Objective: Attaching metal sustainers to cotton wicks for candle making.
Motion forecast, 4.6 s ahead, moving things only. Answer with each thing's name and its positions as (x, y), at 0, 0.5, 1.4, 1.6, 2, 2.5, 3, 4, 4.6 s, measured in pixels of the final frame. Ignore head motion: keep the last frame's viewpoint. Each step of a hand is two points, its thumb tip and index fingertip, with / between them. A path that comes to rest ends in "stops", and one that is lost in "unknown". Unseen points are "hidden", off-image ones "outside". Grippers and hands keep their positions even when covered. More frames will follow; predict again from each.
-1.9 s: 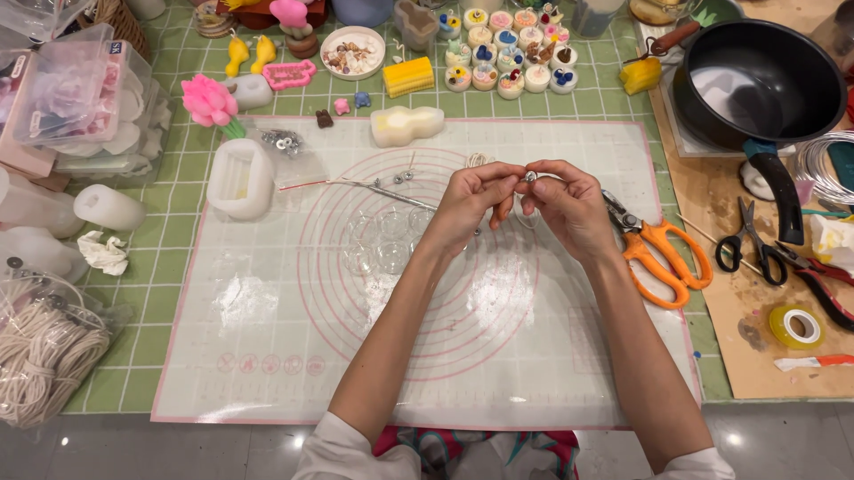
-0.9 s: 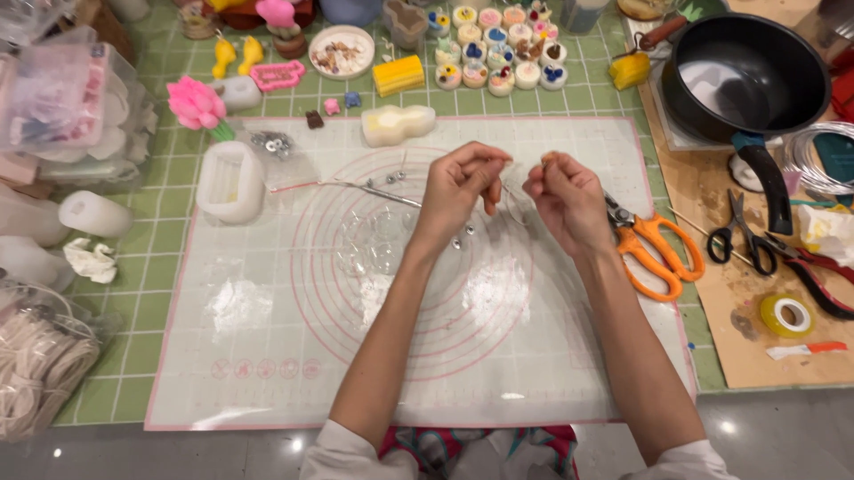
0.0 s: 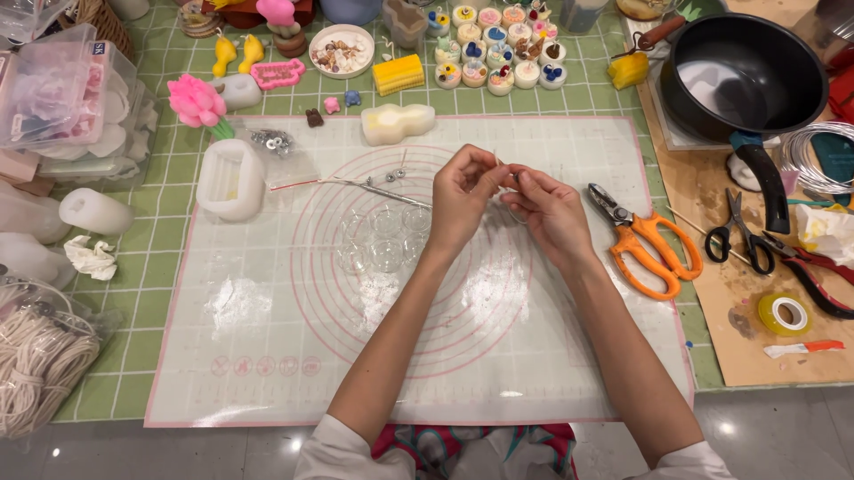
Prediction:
short white cotton wick: (500, 163) (508, 167) (510, 171) (515, 170) (516, 174) (517, 179) (527, 189) (522, 177) (510, 178)
left hand: (504, 167)/(498, 169) (514, 174)/(506, 175) (494, 171)/(505, 158) (512, 172)/(514, 166) (515, 173)/(516, 173) (511, 179)/(514, 177) (501, 170)/(511, 159) (507, 180)/(518, 160) (501, 179)/(510, 174)
right hand: (527, 175)/(510, 167) (529, 172)/(507, 166) (520, 175)/(511, 160) (524, 175)/(524, 163) (524, 180)/(529, 172) (520, 184)/(520, 173) (537, 175)/(518, 175) (529, 177)/(521, 181) (522, 177)/(516, 183)

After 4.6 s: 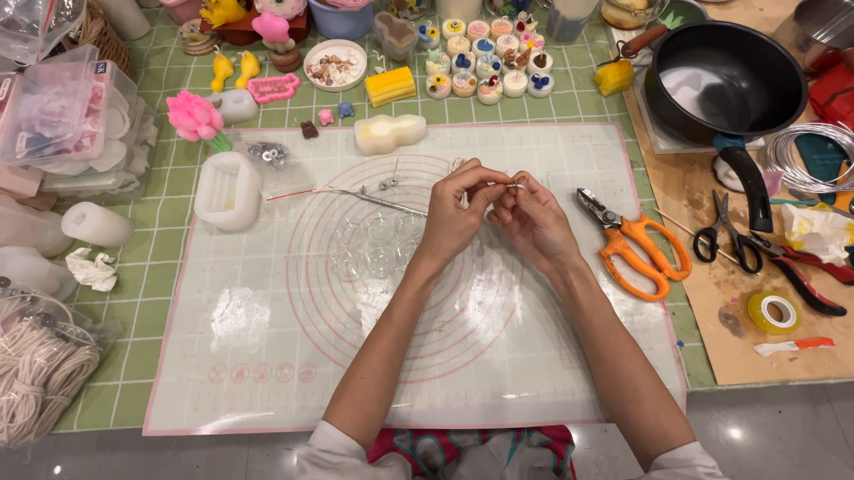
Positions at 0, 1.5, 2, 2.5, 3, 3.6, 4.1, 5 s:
short white cotton wick: (508, 185) hidden hidden (568, 119) (480, 186) (474, 188) (474, 186) (480, 183)
small round metal sustainer: (519, 185) hidden hidden (561, 138) (490, 184) stops
left hand: (500, 187)/(508, 181) (712, 78)/(722, 69) (720, 43)/(724, 38) (567, 95)/(574, 97) (476, 184)/(483, 185) stops
right hand: (520, 184)/(515, 190) (531, 140)/(514, 150) (529, 142)/(513, 144) (573, 139)/(558, 130) (505, 179)/(483, 175) (499, 186)/(484, 180) (490, 191)/(480, 185) (488, 193)/(485, 174)

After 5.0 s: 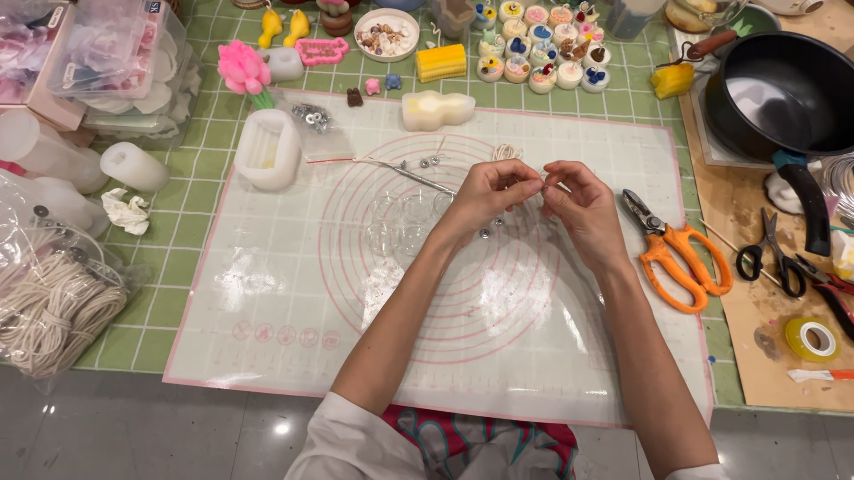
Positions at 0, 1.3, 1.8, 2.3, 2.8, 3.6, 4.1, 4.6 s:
short white cotton wick: (539, 180) (536, 179) (534, 183) (535, 181) (530, 175) (537, 163) (466, 157) hidden
left hand: (539, 186)/(540, 187) (530, 180)/(534, 183) (532, 185)/(533, 190) (531, 183)/(534, 185) (528, 178)/(530, 175) (542, 184)/(540, 173) (495, 148)/(495, 145) (396, 147)/(395, 141)
right hand: (546, 191)/(545, 171) (537, 193)/(538, 183) (541, 192)/(528, 195) (542, 187)/(528, 194) (555, 170)/(540, 175) (561, 176)/(539, 177) (557, 168)/(533, 166) (540, 168)/(533, 172)

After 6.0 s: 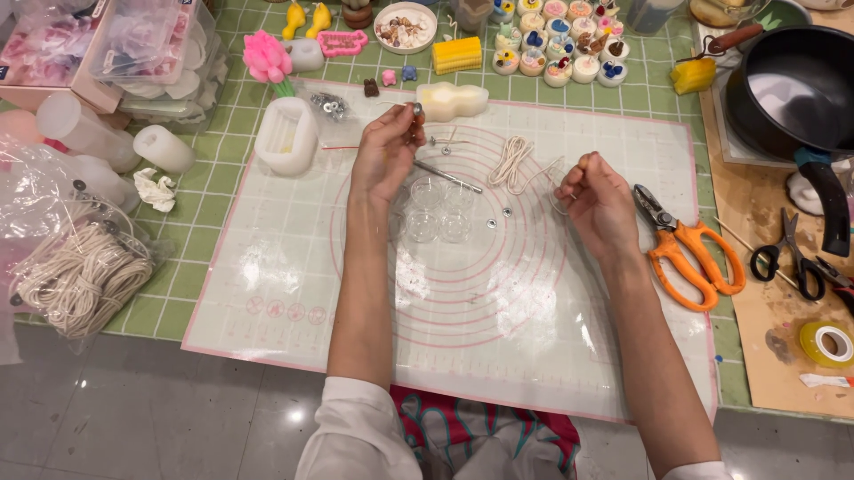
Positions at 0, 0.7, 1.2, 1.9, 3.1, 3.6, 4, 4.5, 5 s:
orange-handled scissors: (683, 247) (683, 247) (683, 247) (683, 247) (683, 247) (683, 247) (683, 247) (683, 247) (703, 246)
short white cotton wick: (418, 117) (477, 144) stops
small round metal sustainer: (418, 109) (443, 146) stops
short white cotton wick: hidden hidden (601, 192) (601, 192) (611, 199) (625, 166) (609, 176) (606, 178) (614, 186)
left hand: (409, 112)/(418, 112) (414, 146)/(414, 126) (487, 154)/(490, 149) (528, 159)/(531, 154) (602, 169)/(606, 173) (616, 163)/(614, 163) (605, 174)/(604, 176) stops
right hand: (601, 154)/(588, 171) (614, 151)/(600, 158) (677, 139)/(673, 140) (781, 235)/(790, 229) outside outside outside outside (703, 260)/(742, 222)

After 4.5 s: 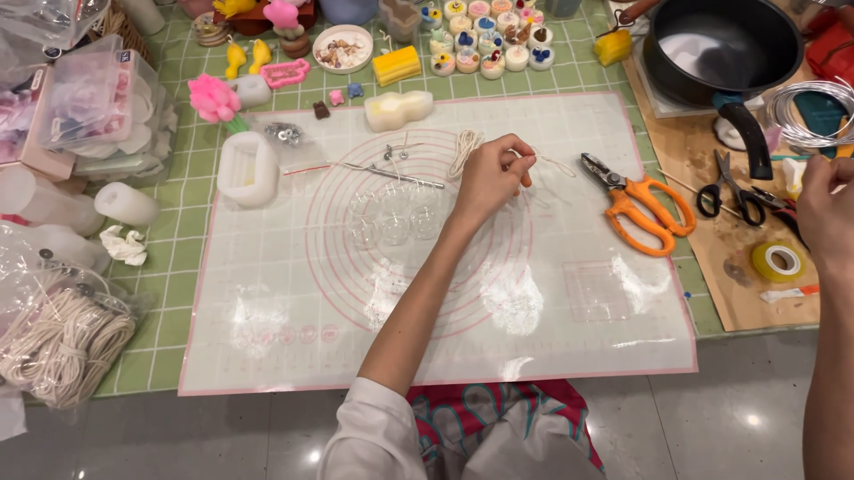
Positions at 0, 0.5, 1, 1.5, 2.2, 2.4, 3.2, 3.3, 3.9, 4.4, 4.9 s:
orange-handled scissors: (636, 203) (631, 203) (621, 225) (596, 220) (596, 225) (596, 225) (600, 232) (602, 233) (621, 242) stops
short white cotton wick: (534, 157) (542, 163) (544, 161) (561, 173) (555, 166) (558, 174) (548, 179) (541, 179) (453, 113) (440, 106) (469, 114)
small round metal sustainer: (461, 203) (461, 203) (461, 203) (461, 203) (461, 203) (461, 203) (461, 203) (461, 203) (461, 203) (474, 178) (488, 152)
left hand: (531, 159)/(531, 160) (535, 158)/(536, 160) (538, 154)/(531, 160) (557, 174)/(551, 178) (547, 156)/(548, 171) (552, 175)/(548, 184) (541, 178)/(539, 188) (539, 177)/(537, 188) (445, 120)/(458, 121) (437, 122)/(444, 120) (468, 126)/(474, 125)
right hand: (817, 178)/(814, 196) (634, 215)/(661, 174) (627, 202)/(582, 216) (652, 167)/(558, 217) (633, 173)/(563, 227) (634, 174)/(561, 228) (632, 183)/(570, 237) (635, 183)/(577, 242) (569, 207)/(568, 188) (471, 205)/(475, 201) (504, 148)/(493, 143)

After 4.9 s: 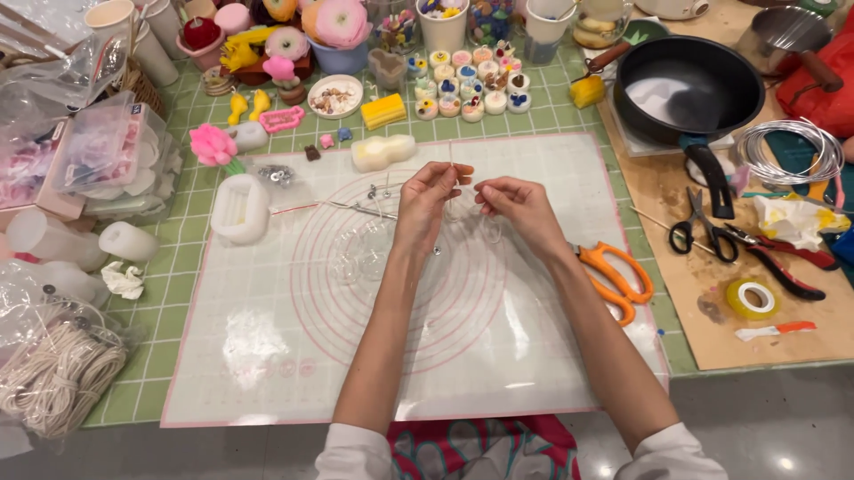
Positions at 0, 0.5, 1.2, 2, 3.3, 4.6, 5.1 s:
short white cotton wick: (451, 160) (499, 148) (587, 106) (685, 59) (490, 196) (475, 202) (473, 203)
small round metal sustainer: (478, 191) (498, 170) hidden hidden (504, 182) (493, 194) (491, 197)
left hand: (451, 170)/(457, 169) (494, 146)/(501, 149) (681, 85)/(689, 85) (673, 63)/(674, 65) (481, 199)/(487, 201) stops
right hand: (486, 190)/(477, 185) (499, 176)/(490, 174) (523, 165)/(518, 161) (540, 172)/(522, 167) (516, 185)/(505, 183) (499, 198)/(497, 186) (495, 203)/(495, 191)

